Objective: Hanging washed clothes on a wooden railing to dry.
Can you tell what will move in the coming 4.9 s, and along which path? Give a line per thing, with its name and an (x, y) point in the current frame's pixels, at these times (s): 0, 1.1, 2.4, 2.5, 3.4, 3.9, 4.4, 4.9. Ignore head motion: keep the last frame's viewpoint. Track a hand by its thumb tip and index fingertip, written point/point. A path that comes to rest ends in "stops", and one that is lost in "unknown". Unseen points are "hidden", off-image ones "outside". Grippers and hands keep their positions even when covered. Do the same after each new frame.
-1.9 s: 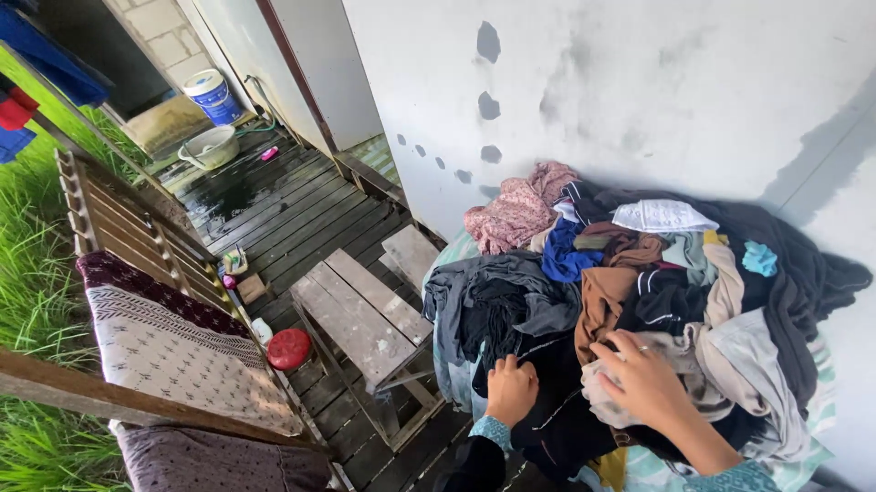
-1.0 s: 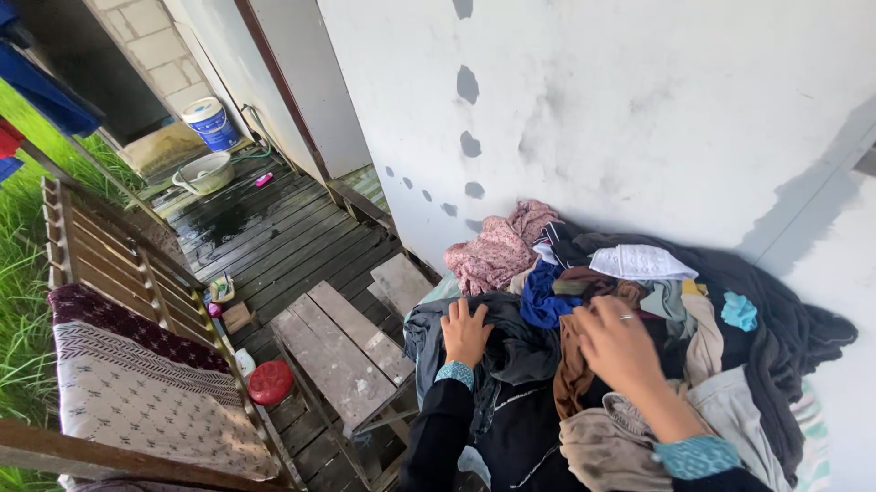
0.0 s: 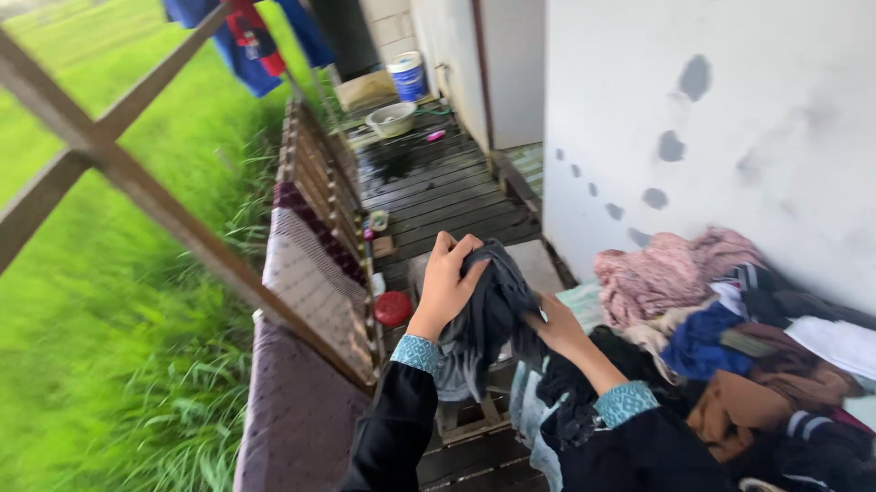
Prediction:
dark grey T-shirt: (486, 312) (366, 365) (359, 323) (346, 314) (263, 340) (253, 331) (92, 275) (5, 312)
left hand: (479, 260)/(472, 247) (365, 447)/(363, 408) (236, 376)/(235, 369) (255, 379)/(235, 378) (48, 451)/(37, 454) outside outside outside
right hand: (529, 314)/(536, 283) (355, 256)/(342, 250) (375, 249)/(386, 244) (358, 221)/(366, 216) (298, 161)/(295, 171) (279, 157)/(270, 159) (111, 150)/(109, 81) (22, 187)/outside

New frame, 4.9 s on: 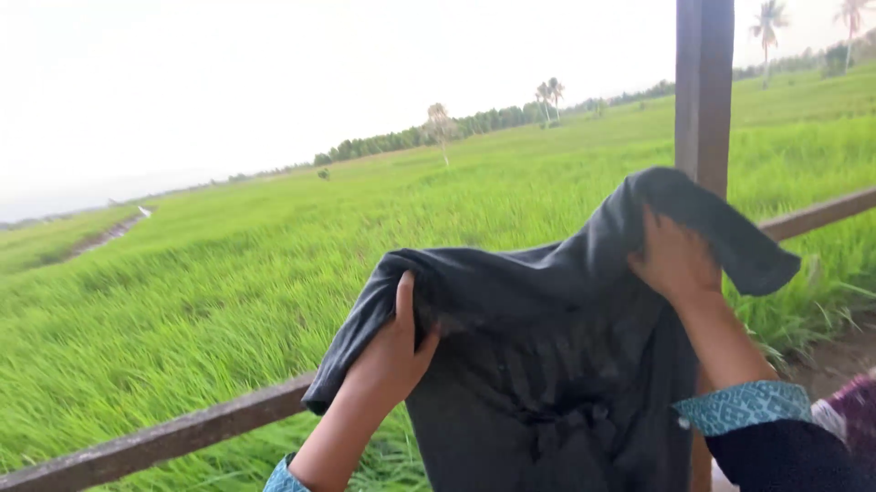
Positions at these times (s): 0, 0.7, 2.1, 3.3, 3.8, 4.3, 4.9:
dark grey T-shirt: (547, 355) (502, 321) (537, 350) (579, 369) (640, 431) stops
left hand: (436, 330)/(399, 269) (392, 290)/(374, 302) (365, 399)/(344, 391) (445, 359)/(443, 312) (659, 356)/(670, 291) outside unknown
right hand: (628, 255)/(655, 189) (559, 245)/(569, 264) (676, 300)/(680, 284) (616, 276)/(614, 252) outside unknown

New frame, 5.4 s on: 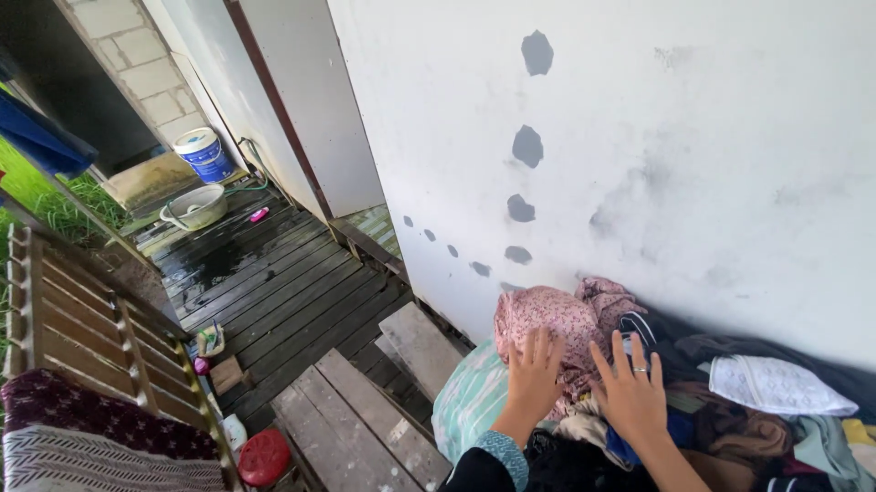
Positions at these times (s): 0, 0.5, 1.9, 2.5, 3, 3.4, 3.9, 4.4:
pink floral garment: (564, 325) (581, 337) outside outside hidden hidden hidden hidden
left hand: (564, 384)/(558, 334) (532, 347)/(528, 340) outside unknown
right hand: (591, 380)/(589, 339) (587, 387)/(590, 325) (92, 405)/(94, 422) outside unknown

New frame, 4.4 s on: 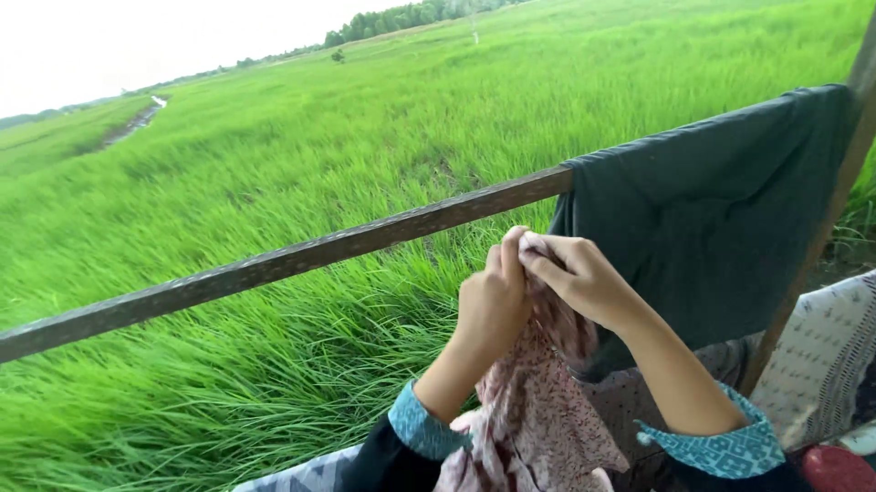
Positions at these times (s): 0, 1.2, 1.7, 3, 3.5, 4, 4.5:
pink floral garment: (534, 396) (417, 314) (392, 304) (440, 247) (443, 235) (437, 248) (427, 267)
left hand: (547, 299)/(513, 224) (96, 174)/(127, 186) (34, 154)/(67, 151) (311, 203)/(297, 186) (334, 225)/(336, 238) (338, 222)/(330, 232) (331, 229)/(327, 246)
right hand: (534, 258)/(533, 269) (611, 284)/(619, 286) (709, 226)/(719, 214) (564, 166)/(533, 149) (569, 144)/(548, 119) (555, 131)/(560, 158) (531, 147)/(518, 139)

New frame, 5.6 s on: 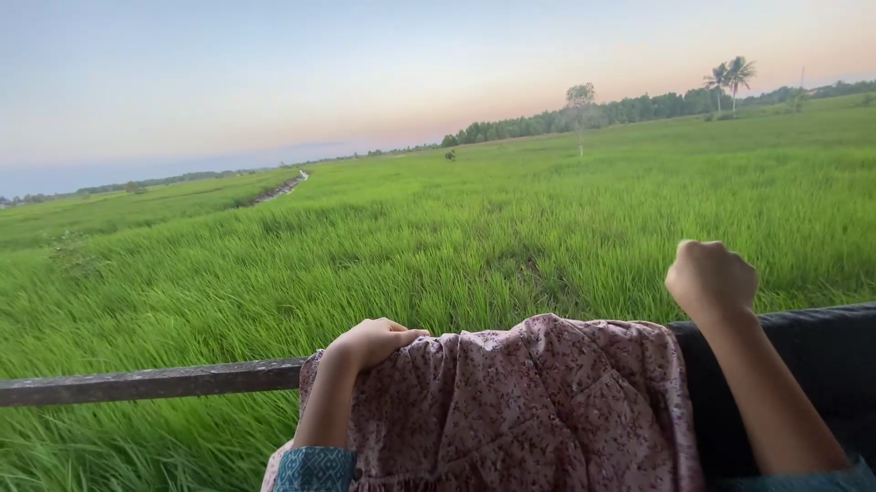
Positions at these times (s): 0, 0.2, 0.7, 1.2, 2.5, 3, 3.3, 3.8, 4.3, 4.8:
dark grey T-shirt: (821, 376) (821, 376) (821, 376) (821, 376) (821, 376) outside outside outside (820, 366) (799, 426)
pink floral garment: (506, 403) (513, 409) (568, 431) (529, 432) (446, 411) (425, 396) (429, 391) (478, 381) (447, 389) (447, 389)
left hand: (423, 332)/(412, 342) (425, 331)/(410, 340) (427, 318)/(412, 322) (362, 355)/(327, 340) (624, 310)/(613, 306) (606, 322)/(614, 313) (614, 315)/(624, 307) (668, 295)/(654, 261) (600, 280)/(606, 273) (620, 302)/(602, 281)
right hand: (687, 272)/(691, 278) (646, 297)/(670, 307) (804, 424)/(778, 380) (706, 385)/(721, 336) (698, 327)/(698, 313) (683, 292)/(689, 287) (673, 281)/(679, 279) (663, 268)/(660, 270) (661, 408)/(643, 356) (806, 382)/(826, 368)

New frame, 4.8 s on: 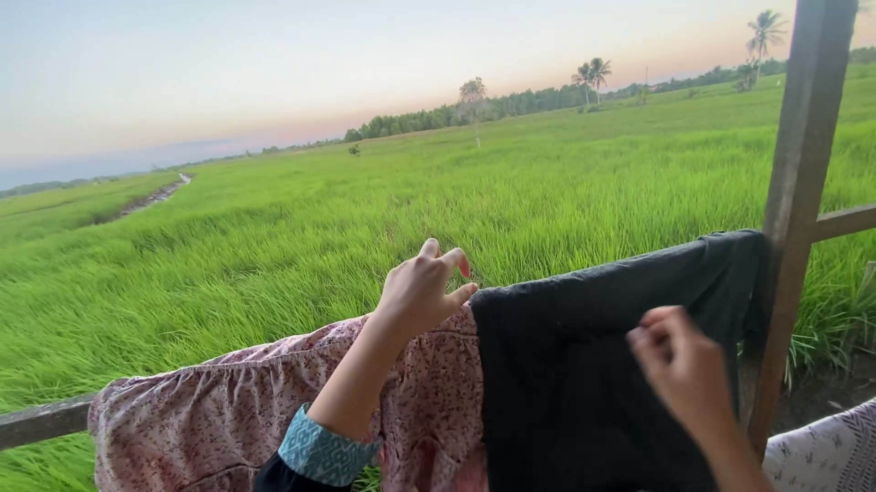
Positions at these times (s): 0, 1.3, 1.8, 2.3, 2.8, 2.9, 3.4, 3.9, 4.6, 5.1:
left hand: (472, 286)/(458, 268) (507, 345)/(490, 299) outside unknown
right hand: (626, 338)/(641, 323) (733, 414)/(748, 353) unknown

